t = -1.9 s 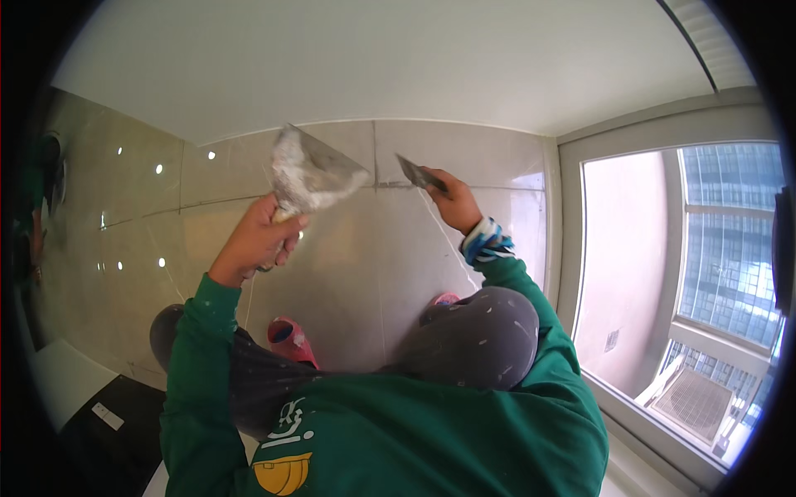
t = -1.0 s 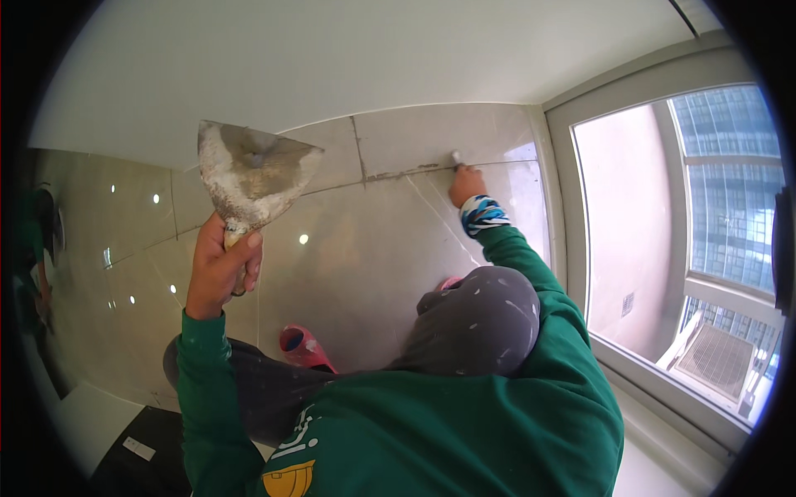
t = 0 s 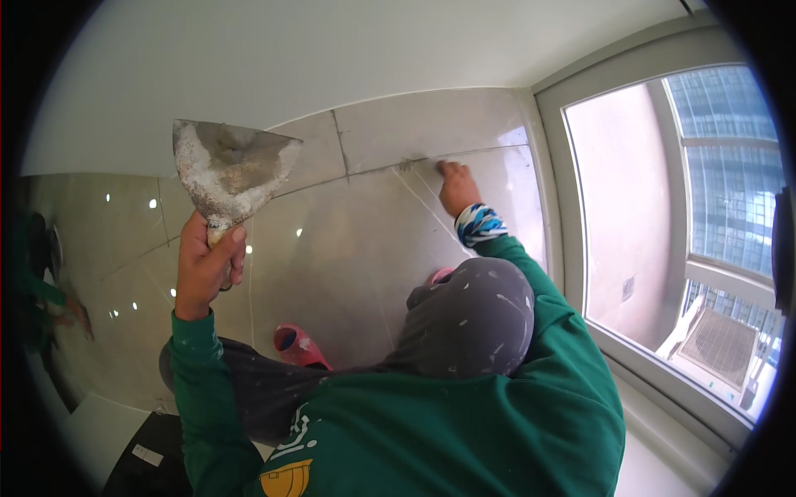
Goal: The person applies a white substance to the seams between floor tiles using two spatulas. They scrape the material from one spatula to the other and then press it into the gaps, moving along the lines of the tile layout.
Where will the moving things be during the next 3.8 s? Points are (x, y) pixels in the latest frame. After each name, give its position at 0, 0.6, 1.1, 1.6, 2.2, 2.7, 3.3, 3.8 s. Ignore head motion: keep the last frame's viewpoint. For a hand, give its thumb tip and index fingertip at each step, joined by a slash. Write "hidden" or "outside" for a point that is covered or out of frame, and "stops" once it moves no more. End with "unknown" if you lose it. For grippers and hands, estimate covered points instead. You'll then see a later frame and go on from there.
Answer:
wide putty knife with handle: (230, 176) (259, 182) (272, 169) (228, 163) (226, 162) (227, 164) (219, 170) (220, 167)
flat dark rectangular scraper: (442, 168) (366, 156) (340, 151) (432, 158) (416, 174) (397, 174) (374, 169) (469, 149)
left hand: (239, 227)/(241, 208) (265, 232)/(263, 215) (282, 223)/(280, 205) (239, 211)/(236, 196) (237, 209)/(235, 195) (239, 216)/(236, 199) (232, 218)/(229, 199) (232, 217)/(230, 200)
right hand: (447, 181)/(442, 168) (380, 167)/(370, 152) (388, 154)/(336, 149) (453, 163)/(438, 155) (436, 179)/(423, 167) (416, 182)/(405, 171) (383, 184)/(386, 175) (477, 167)/(473, 158)

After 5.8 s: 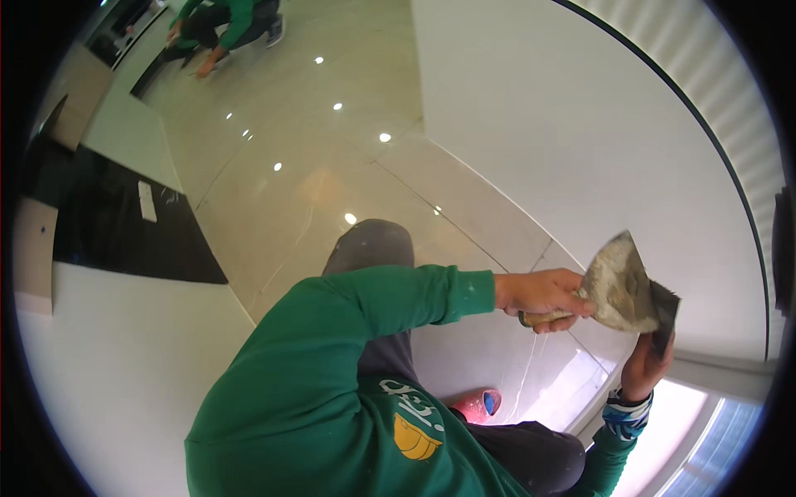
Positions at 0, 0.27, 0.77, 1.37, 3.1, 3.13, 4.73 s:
wide putty knife with handle: (616, 290) (623, 262) (599, 267) (617, 283) outside outside (516, 391)
flat dark rectangular scraper: (663, 316) (652, 309) (643, 300) (642, 302) outside outside outside
left hand: (593, 308)/(590, 318) (592, 296)/(589, 289) (559, 274)/(600, 250) (585, 292)/(586, 302) unknown
right hand: (651, 331)/(665, 309) (650, 319)/(656, 299) (654, 305)/(640, 286) (641, 330)/(653, 286) outside outside outside

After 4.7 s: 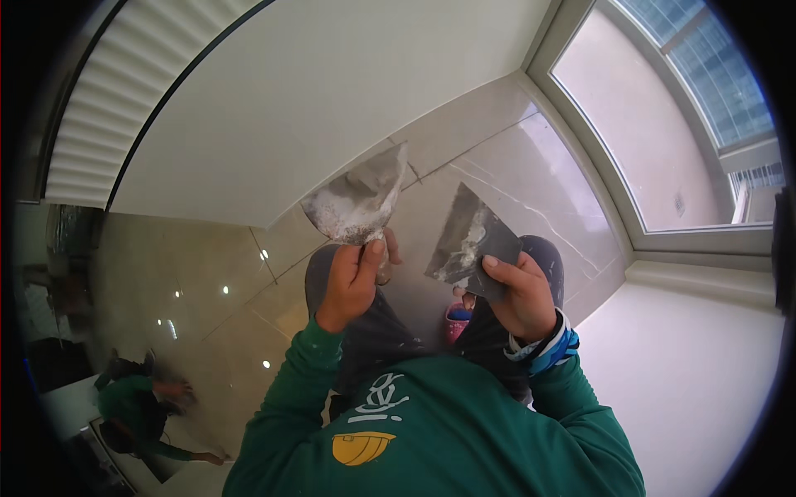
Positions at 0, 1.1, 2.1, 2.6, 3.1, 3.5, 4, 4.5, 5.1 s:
wide putty knife with handle: (358, 203) (369, 237) (292, 148) (282, 145) (291, 138) (290, 137) (285, 139) (295, 134) (471, 93)
flat dark rectangular scraper: (474, 244) (440, 225) (608, 212) (614, 241) (609, 236) (613, 237) (611, 231) (604, 244) (557, 93)
left hand: (386, 242)/(400, 234) (337, 261)/(363, 263) (282, 176)/(293, 183) (272, 170)/(277, 185) (281, 168)/(283, 181) (279, 164)/(282, 179) (275, 164)/(279, 174) (282, 161)/(289, 181) (442, 114)/(463, 124)
right hand: (488, 261)/(466, 260) (463, 231)/(405, 199) (609, 229)/(608, 210) (617, 251)/(617, 240) (613, 249)/(612, 240) (616, 249)/(615, 236) (616, 242)/(615, 234) (613, 252)/(609, 241) (545, 109)/(535, 68)

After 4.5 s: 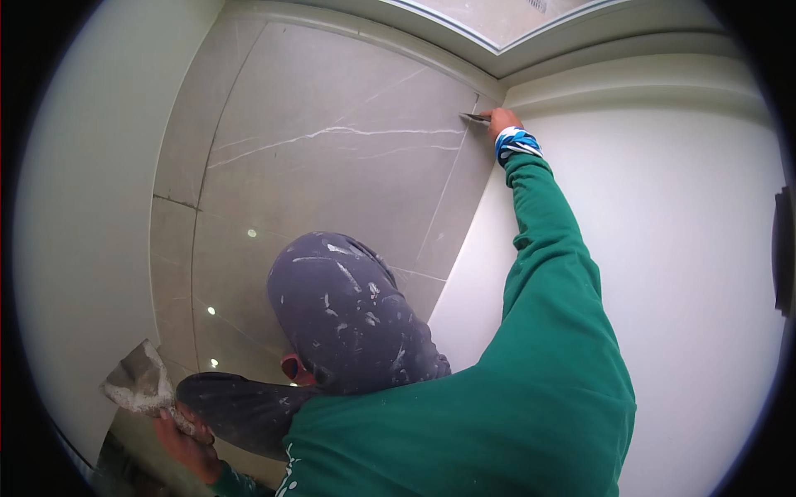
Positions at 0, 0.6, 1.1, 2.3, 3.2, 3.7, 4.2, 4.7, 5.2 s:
wide putty knife with handle: (139, 383) (136, 301) (147, 323) (140, 338) (139, 345) (136, 345) (140, 327) (140, 314) (132, 326)
flat dark rectangular scraper: (476, 118) (148, 230) (145, 305) (479, 109) (474, 115) (480, 89) (455, 132) (135, 181) (137, 197)
left hand: (157, 411)/(173, 410) (151, 357)/(168, 328) (165, 368)/(181, 359) (147, 369)/(153, 364) (147, 376)/(152, 371) (148, 377)/(150, 370) (151, 360)/(160, 351) (156, 353)/(165, 332) (164, 348)/(163, 332)
right hand: (493, 121)/(481, 110) (177, 236)/(104, 256) (189, 285)/(133, 333) (498, 112)/(484, 102) (491, 108)/(477, 105) (496, 99)/(484, 87) (474, 134)/(462, 127) (164, 203)/(122, 192) (154, 207)/(132, 215)

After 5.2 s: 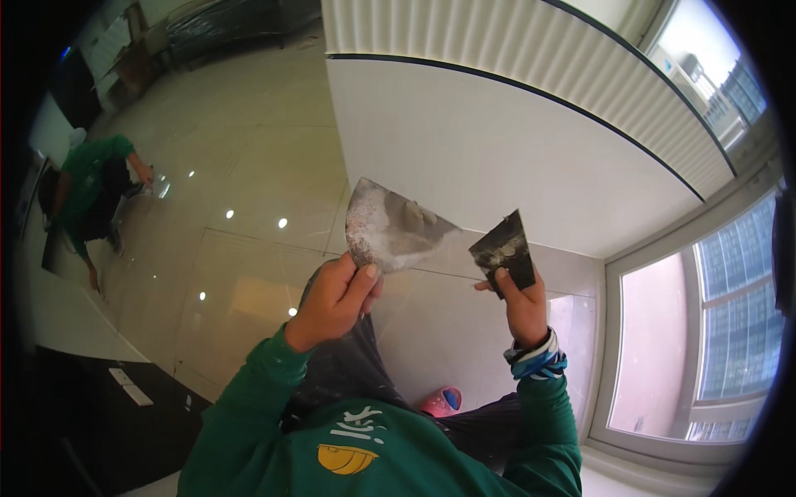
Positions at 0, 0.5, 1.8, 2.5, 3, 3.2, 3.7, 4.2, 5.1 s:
wide putty knife with handle: (389, 231) (385, 253) (419, 242) (350, 179) (391, 188) (394, 189) (394, 185) (381, 183) (384, 185)
flat dark rectangular scraper: (504, 253) (467, 261) (483, 269) (572, 419) (569, 418) (570, 416) (570, 417) (561, 418) (553, 415)
left hand: (368, 269)/(381, 268) (352, 278)/(363, 254) (396, 265)/(394, 275) (330, 194)/(330, 210) (371, 206)/(365, 212) (375, 207)/(369, 214) (376, 206)/(371, 211) (364, 200)/(357, 202) (365, 200)/(361, 210)
right hand: (495, 271)/(486, 246) (485, 273)/(466, 258) (501, 293)/(481, 269) (577, 433)/(574, 421) (577, 429)/(572, 418) (579, 428)/(573, 417) (580, 429)/(574, 419) (568, 429)/(563, 421) (554, 427)/(552, 420)

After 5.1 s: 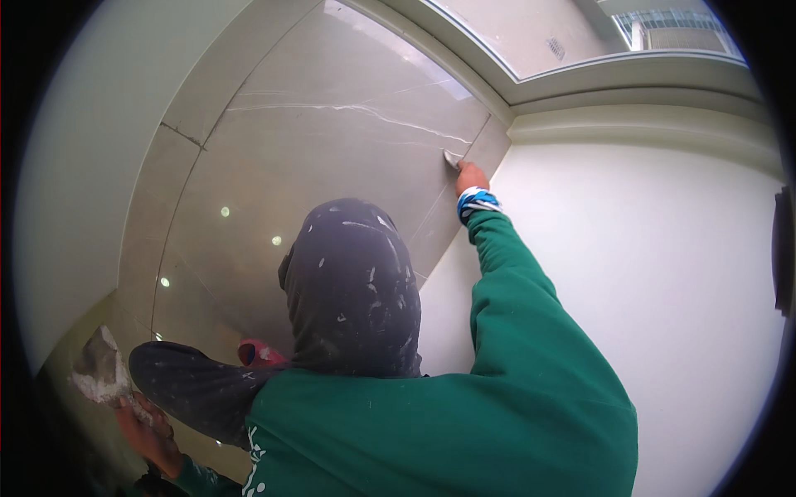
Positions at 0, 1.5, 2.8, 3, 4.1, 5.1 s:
wide putty knife with handle: (102, 369) (149, 286) (78, 295) (72, 296) (75, 310) (88, 309)
flat dark rectangular scraper: (454, 160) (202, 294) (221, 175) (461, 100) (455, 124) (125, 327)
left hand: (119, 401)/(127, 397) (157, 324)/(139, 296) (103, 342)/(113, 327) (92, 336)/(101, 329) (87, 352)/(91, 346) (118, 352)/(103, 338)
right hand: (467, 171)/(459, 164) (223, 305)/(191, 301) (303, 172)/(247, 151) (464, 128)/(465, 112) (466, 137)/(463, 130) (148, 330)/(139, 338)

